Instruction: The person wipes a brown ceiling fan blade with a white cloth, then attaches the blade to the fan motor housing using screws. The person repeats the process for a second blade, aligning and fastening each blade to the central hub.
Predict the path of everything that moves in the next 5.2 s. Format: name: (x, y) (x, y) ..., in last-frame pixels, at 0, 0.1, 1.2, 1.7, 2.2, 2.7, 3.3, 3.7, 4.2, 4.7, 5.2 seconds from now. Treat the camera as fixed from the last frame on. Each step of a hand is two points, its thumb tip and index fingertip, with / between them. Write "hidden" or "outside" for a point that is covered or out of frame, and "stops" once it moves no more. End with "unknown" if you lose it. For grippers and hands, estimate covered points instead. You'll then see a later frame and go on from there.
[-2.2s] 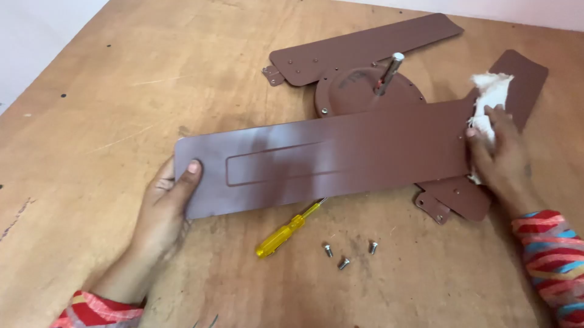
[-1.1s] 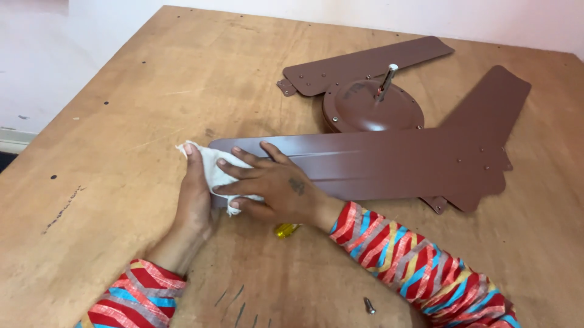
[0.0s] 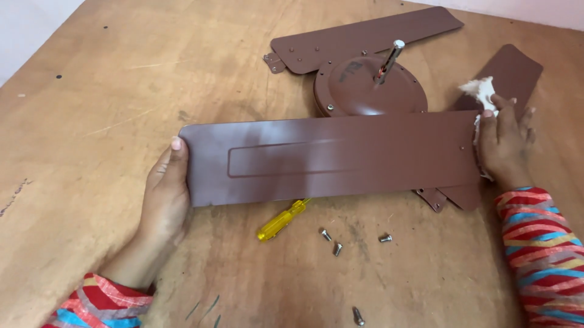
brown fan blade: (336, 158) (333, 157) (350, 155) (347, 155) (335, 157) (341, 159) (347, 164) (361, 181) (350, 185) (352, 192) (368, 189)
white cloth: (484, 98) (484, 96) (168, 126) (324, 111) (475, 92) (510, 131) (543, 119) (506, 130) (459, 137) (385, 188) (292, 185)
left hand: (174, 140)/(208, 136) (169, 141)/(203, 136) (151, 146)/(186, 137) (173, 145)/(203, 141) (172, 142)/(202, 138) (135, 151)/(187, 141) (123, 140)/(159, 131) (218, 172)/(220, 152) (203, 162)/(216, 153) (201, 162)/(214, 158) (208, 164)/(222, 163)
right hand: (485, 113)/(493, 95) (481, 114)/(488, 94) (186, 188)/(157, 141) (330, 151)/(320, 114) (479, 109)/(479, 93) (526, 100)/(505, 120) (537, 102)/(510, 117) (539, 103)/(513, 115) (473, 137)/(471, 124) (358, 191)/(361, 154) (275, 205)/(263, 167)

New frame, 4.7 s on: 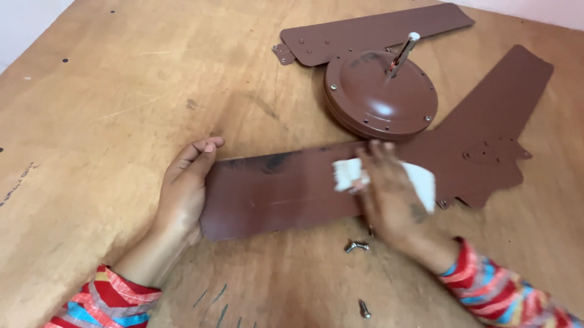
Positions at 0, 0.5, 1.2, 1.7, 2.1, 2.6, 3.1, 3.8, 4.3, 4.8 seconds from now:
brown fan blade: (356, 182) (372, 181) (368, 188) (384, 189) (393, 185) (406, 174) (400, 95) (196, 68) (198, 98) (198, 103)
white cloth: (388, 180) (298, 173) (482, 140) (493, 155) (490, 146) (513, 142) (541, 114) (458, 132) (461, 129) (375, 62)
left hand: (210, 147)/(223, 144) (217, 149)/(230, 149) (219, 157)/(231, 146) (266, 201)/(268, 154) (258, 225)/(271, 165) (238, 172)/(242, 160) (194, 138)/(178, 136) (109, 104)/(124, 117) (125, 125)/(134, 133) (289, 130)/(297, 109)
right hand: (361, 183)/(365, 147) (280, 191)/(270, 153) (484, 142)/(499, 146) (479, 177)/(485, 157) (482, 161)/(490, 152) (514, 148)/(511, 143) (542, 121)/(538, 113) (462, 133)/(469, 125) (468, 128)/(483, 122) (378, 76)/(377, 63)

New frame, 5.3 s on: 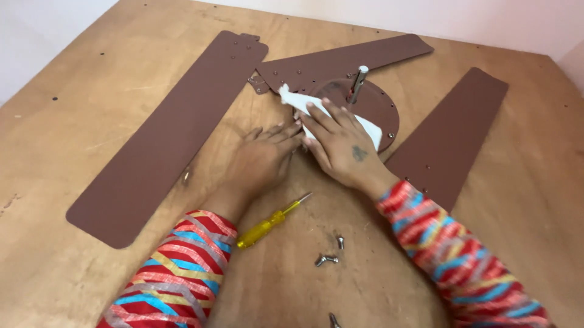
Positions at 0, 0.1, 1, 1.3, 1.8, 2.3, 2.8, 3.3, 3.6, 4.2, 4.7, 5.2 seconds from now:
white cloth: (324, 117) (331, 128) (356, 76) (383, 86) (392, 106) (319, 111) (296, 90) (318, 114) (353, 117) (362, 80) (347, 114) (301, 93)
round brown fan motor housing: (354, 114) (349, 113) (343, 115) (344, 114) (338, 117) (342, 113) (347, 111) (335, 105) (330, 110) (339, 115) (335, 114) (341, 114)
left hand: (290, 151)/(299, 135) (288, 150)/(302, 132) (298, 145)/(299, 122) (300, 145)/(298, 124) (309, 157)/(306, 134) (311, 164)/(306, 154) (319, 162)/(315, 143) (316, 166)/(309, 146) (310, 174)/(322, 130) (293, 162)/(332, 145) (298, 177)/(341, 148) (306, 174)/(339, 144)
right hand: (306, 142)/(301, 112) (321, 161)/(316, 127) (372, 79)/(361, 80) (382, 75)/(369, 82) (389, 114)/(395, 106) (313, 140)/(306, 116) (290, 102)/(292, 92) (323, 151)/(308, 130) (364, 147)/(361, 113) (370, 79)/(367, 82) (346, 149)/(337, 114) (302, 109)/(290, 101)

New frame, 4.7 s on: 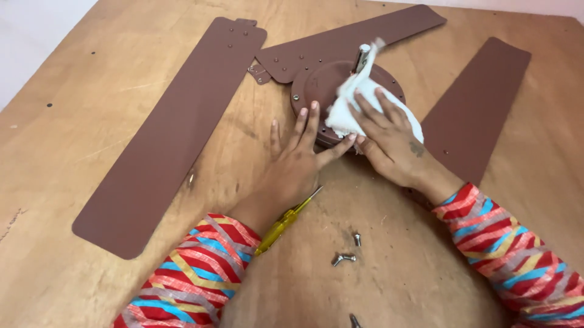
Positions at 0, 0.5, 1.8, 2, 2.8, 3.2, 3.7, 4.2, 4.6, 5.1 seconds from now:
brown fan blade: (173, 132) (173, 132) (173, 132) (173, 132) (173, 132) (173, 120) (158, 140) (125, 145) (154, 157) (153, 185)
white cloth: (360, 102) (308, 79) (397, 141) (389, 178) (419, 199) stops
small silver screw: (338, 261) (338, 261) (338, 261) (338, 261) (337, 257) (337, 248) (341, 252) (335, 252) (341, 238) (355, 189)
left hand: (308, 173)/(354, 139) (316, 168)/(352, 135) (315, 165)/(351, 132) (317, 157)/(345, 121) (311, 134)/(320, 107) (228, 134)/(169, 82) (145, 112)/(134, 121) (92, 110)/(88, 131) (119, 121)/(114, 144) (120, 149)/(113, 171)
right hand: (360, 140)/(348, 102) (309, 98)/(296, 88) (395, 129)/(384, 139) (387, 166)/(377, 159) (344, 260)/(332, 227) (343, 254)/(340, 242) (343, 257)/(340, 245) (342, 261)/(339, 244) (342, 244)/(346, 233) (376, 185)/(378, 180)

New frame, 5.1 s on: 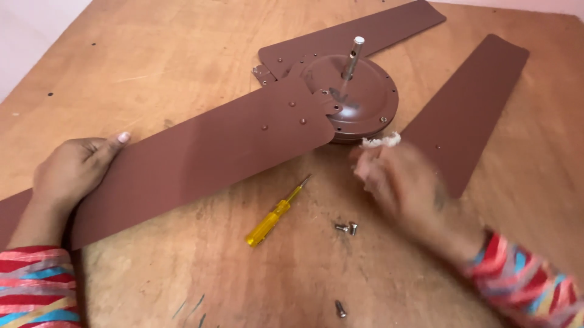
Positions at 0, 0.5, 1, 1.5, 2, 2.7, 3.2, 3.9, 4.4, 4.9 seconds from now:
brown fan blade: (155, 173) (158, 177) (131, 166) (132, 171) (139, 175) (136, 180) (139, 181) (140, 174) stops
small silver screw: (347, 179) (361, 136) (375, 95) (376, 95) (303, 86) (295, 90) (297, 92) (295, 93) (298, 94) (301, 96)
left hand: (124, 138)/(117, 159) (139, 151)/(132, 160) (111, 150)/(104, 163) (107, 150)/(100, 158) (117, 156)/(112, 168) (110, 160)/(106, 173) (113, 159)/(103, 174) (127, 148)/(105, 136) (206, 164)/(238, 183) (208, 174)/(212, 170)
right hand: (367, 173)/(369, 169) (373, 87)/(374, 88) (375, 100)/(386, 95) (375, 100)/(384, 94) (303, 88)/(304, 76) (298, 92)/(293, 83) (299, 93)/(294, 83) (302, 96)/(293, 88) (303, 97)/(299, 87) (304, 98)/(299, 91)

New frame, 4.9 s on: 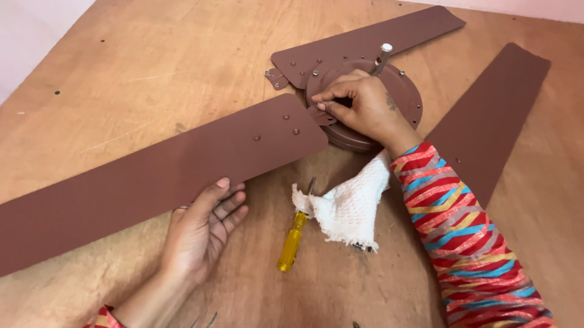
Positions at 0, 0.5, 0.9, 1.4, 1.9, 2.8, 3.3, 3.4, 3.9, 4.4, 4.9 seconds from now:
right hand: (322, 107)/(317, 99) (322, 110)/(316, 101) (318, 106)/(312, 99) (316, 108)/(319, 99) (310, 106)/(327, 100) (316, 100)/(316, 83) (320, 99)/(319, 88) (318, 103)/(322, 97) (311, 99)/(327, 96) (314, 98)/(322, 92) (316, 100)/(316, 90)

